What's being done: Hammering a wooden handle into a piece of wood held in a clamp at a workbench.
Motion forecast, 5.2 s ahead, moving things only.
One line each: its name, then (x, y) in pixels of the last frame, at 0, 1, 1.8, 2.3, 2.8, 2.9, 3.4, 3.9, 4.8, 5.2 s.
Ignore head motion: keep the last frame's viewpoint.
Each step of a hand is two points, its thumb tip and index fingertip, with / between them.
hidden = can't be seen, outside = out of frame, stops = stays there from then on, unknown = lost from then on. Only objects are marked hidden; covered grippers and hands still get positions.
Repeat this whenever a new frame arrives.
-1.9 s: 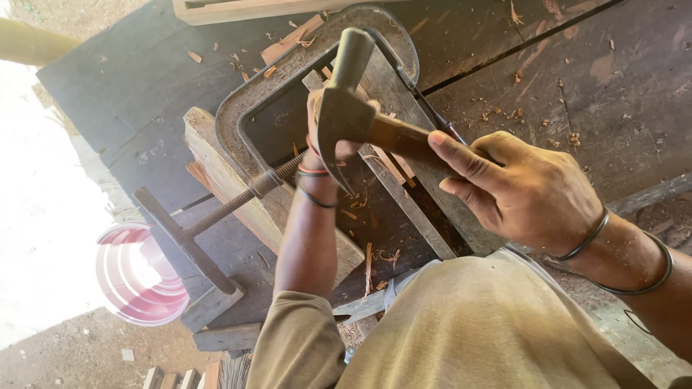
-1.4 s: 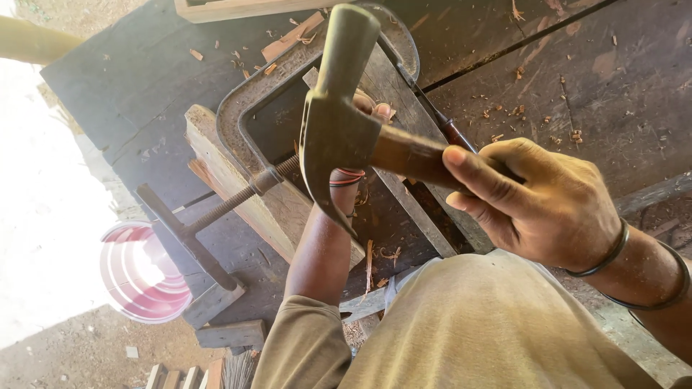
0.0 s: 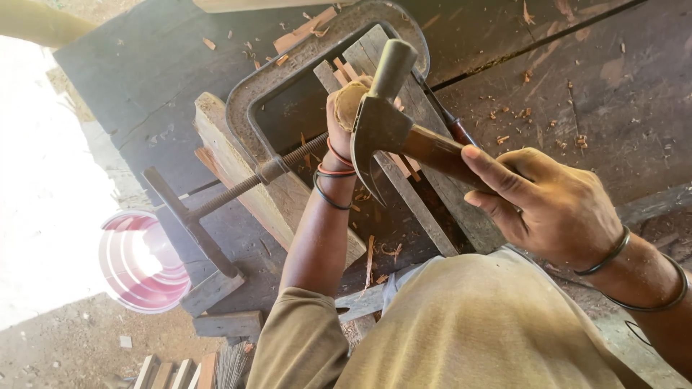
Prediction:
claw hammer with dark wooden handle: (430, 149) (433, 166) (435, 178) (457, 162) (434, 166) (434, 167) (452, 155) (434, 177) (458, 164) (485, 167)
wide chisel with pale wooden handle: (350, 105) hidden hidden (374, 125) (366, 123) (365, 122) (357, 120) (362, 121) (373, 122) (381, 137)
left hand: (387, 99)/(388, 92) (415, 115)/(397, 120) (421, 126)/(400, 131) (413, 137)/(405, 122) (413, 112)/(397, 113) (412, 116)/(398, 120) (401, 128)/(388, 102) (418, 120)/(397, 126) (412, 140)/(405, 129) (426, 139)/(416, 117)
right hand: (469, 204)/(464, 150) (476, 213)/(464, 168) (478, 226)/(470, 178) (493, 221)/(493, 167) (474, 219)/(471, 173) (472, 217)/(465, 168) (488, 216)/(490, 157) (477, 222)/(468, 179) (490, 227)/(495, 167) (512, 238)/(534, 173)

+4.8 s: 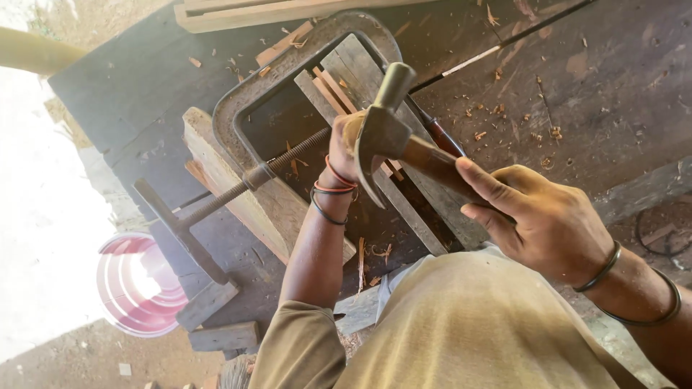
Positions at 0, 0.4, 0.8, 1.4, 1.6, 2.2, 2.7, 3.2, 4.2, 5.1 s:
claw hammer with dark wooden handle: (430, 162) (452, 164) (425, 189) (450, 200) (434, 199) (458, 202) (465, 197) (663, 111) (646, 117) (646, 117)
wide chisel with pale wooden handle: (353, 132) (363, 145) hidden hidden hidden (357, 150) (365, 152) (503, 172) (510, 117) (533, 107)
narrow chisel with dark red handle: (434, 124) (434, 124) (434, 124) (434, 124) (434, 124) (434, 124) (434, 124) (434, 124) (434, 124) (440, 212)
left hand: (391, 145)/(384, 136) (404, 144)/(393, 124) (403, 136)/(389, 139) (408, 142)/(397, 132) (415, 141)/(397, 140) (372, 139)/(380, 132) (411, 159)/(404, 144) (533, 186)/(541, 163) (494, 217)/(488, 190) (441, 257)/(446, 237)
right hand: (466, 220)/(461, 161) (486, 227)/(493, 162) (469, 233)/(453, 186) (482, 245)/(488, 199) (472, 240)/(459, 195) (485, 247)/(491, 196) (494, 244)/(492, 190) (626, 161)/(657, 129) (532, 169)/(528, 144) (454, 241)/(459, 214)

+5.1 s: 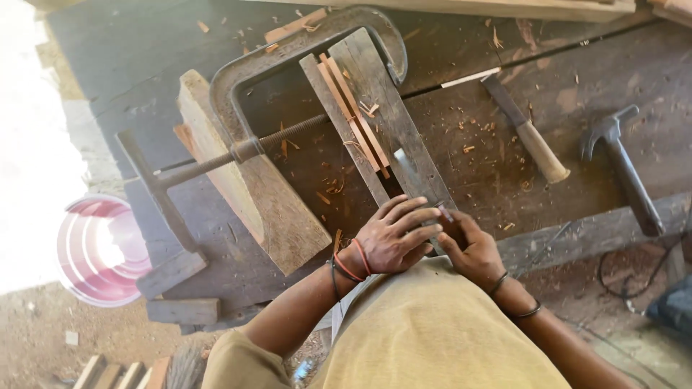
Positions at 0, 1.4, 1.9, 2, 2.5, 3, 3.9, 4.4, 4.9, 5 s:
narrow chisel with dark red handle: (432, 201) (393, 169) (388, 154) (382, 142) (490, 135) (508, 168) stops
C-clamp with clamped wooden boards: (357, 119) (357, 119) (357, 119) (357, 119) (357, 119) (337, 109) (289, 129) (279, 6) outside (303, 20)
left hand: (429, 244)/(436, 224) (406, 205)/(403, 179) (409, 207)/(403, 179) (398, 186)/(393, 161) (404, 245)/(391, 224) (410, 234)/(371, 222) (301, 227)/(245, 173) outside outside outside
right hand: (442, 235)/(450, 211) (397, 197)/(394, 181) (396, 195)/(394, 181) (386, 179)/(383, 164) (484, 168)/(501, 152) (444, 229)/(460, 188) (369, 179)/(371, 110) unknown

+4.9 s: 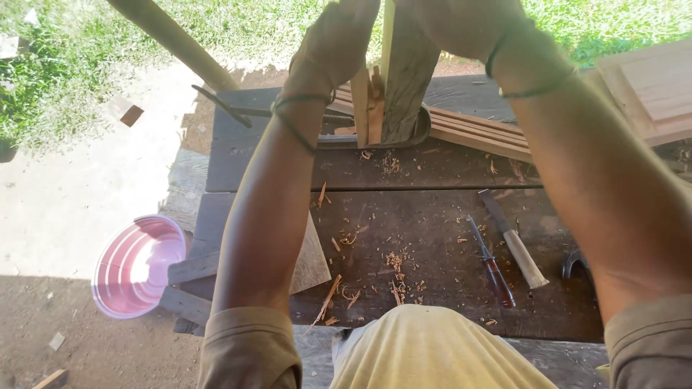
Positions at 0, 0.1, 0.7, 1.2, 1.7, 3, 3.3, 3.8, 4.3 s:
C-clamp with clamped wooden boards: (381, 97) (380, 102) (367, 168) (379, 154) (378, 143) stops
left hand: (359, 32)/(371, 11) (357, 56)/(367, 32) (379, 283)/(345, 242) (390, 239)/(344, 192) (394, 224)/(338, 175) (401, 241)/(353, 188) (401, 237)/(354, 184) (403, 229)/(354, 174) (400, 224)/(346, 173)

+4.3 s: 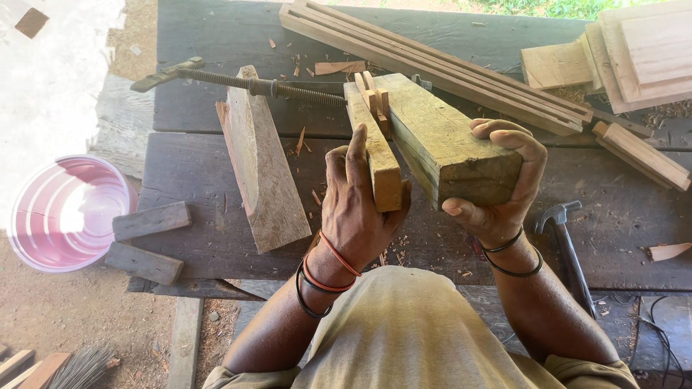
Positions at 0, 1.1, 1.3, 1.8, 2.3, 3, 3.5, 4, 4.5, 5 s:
narrow chisel with dark red handle: (470, 213) (470, 213) (470, 213) (470, 213) (424, 206) (396, 211) (389, 215) (387, 202) (382, 192) (383, 198)
C-clamp with clamped wooden boards: (377, 106) (376, 126) (376, 130) (379, 141) stops
left hand: (409, 189)/(356, 128) (394, 267)/(380, 228) (386, 264)/(380, 232) (385, 267)/(382, 232) (396, 223)/(383, 188) (385, 174)/(366, 160) (389, 182)/(384, 157) (387, 169)/(381, 148) (384, 162)/(376, 141) (386, 165)/(378, 141)
right hand: (447, 212)/(500, 139) (417, 288)/(445, 225) (415, 279)/(438, 225) (466, 229)/(482, 204) (429, 214)/(430, 204) (405, 193)/(404, 192) (395, 186)/(397, 180) (393, 163)/(397, 153) (388, 149)/(393, 138) (389, 158)/(394, 148)

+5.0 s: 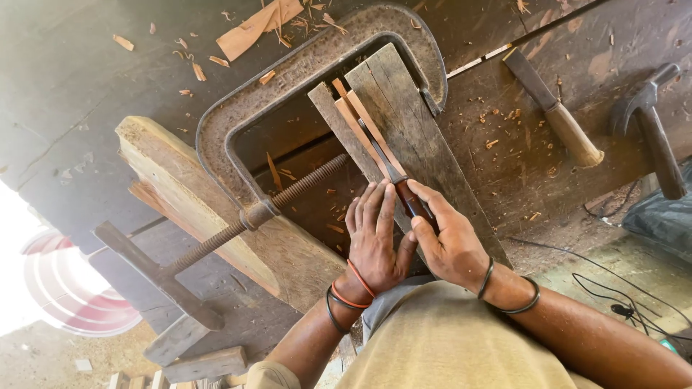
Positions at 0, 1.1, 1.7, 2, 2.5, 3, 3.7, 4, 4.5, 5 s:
claw hammer with dark wooden handle: (655, 135) (655, 135) (655, 135) (655, 135) (645, 148) (630, 149) (509, 187) (513, 181) (515, 190) (512, 192)
narrow chisel with dark red handle: (399, 182) (384, 156) (396, 160) (392, 181) (394, 190) (395, 181) (389, 172) (391, 172) (388, 169) (392, 178)
left hand: (415, 230)/(386, 185) (414, 226)/(381, 176) (425, 195)/(437, 152) (423, 222)/(429, 184) (420, 222)/(419, 209) (424, 218)/(422, 203) (420, 215)/(419, 199) (423, 214)/(418, 197) (421, 213)/(416, 195) (425, 220)/(420, 202)
right hand: (417, 218)/(414, 181) (407, 195)/(402, 160) (422, 202)/(428, 178) (584, 132)/(604, 117) (637, 151)/(659, 137) (589, 146)/(613, 145) (486, 192)/(482, 186) (492, 189)/(484, 180) (484, 199)/(481, 187) (481, 194)/(480, 192)

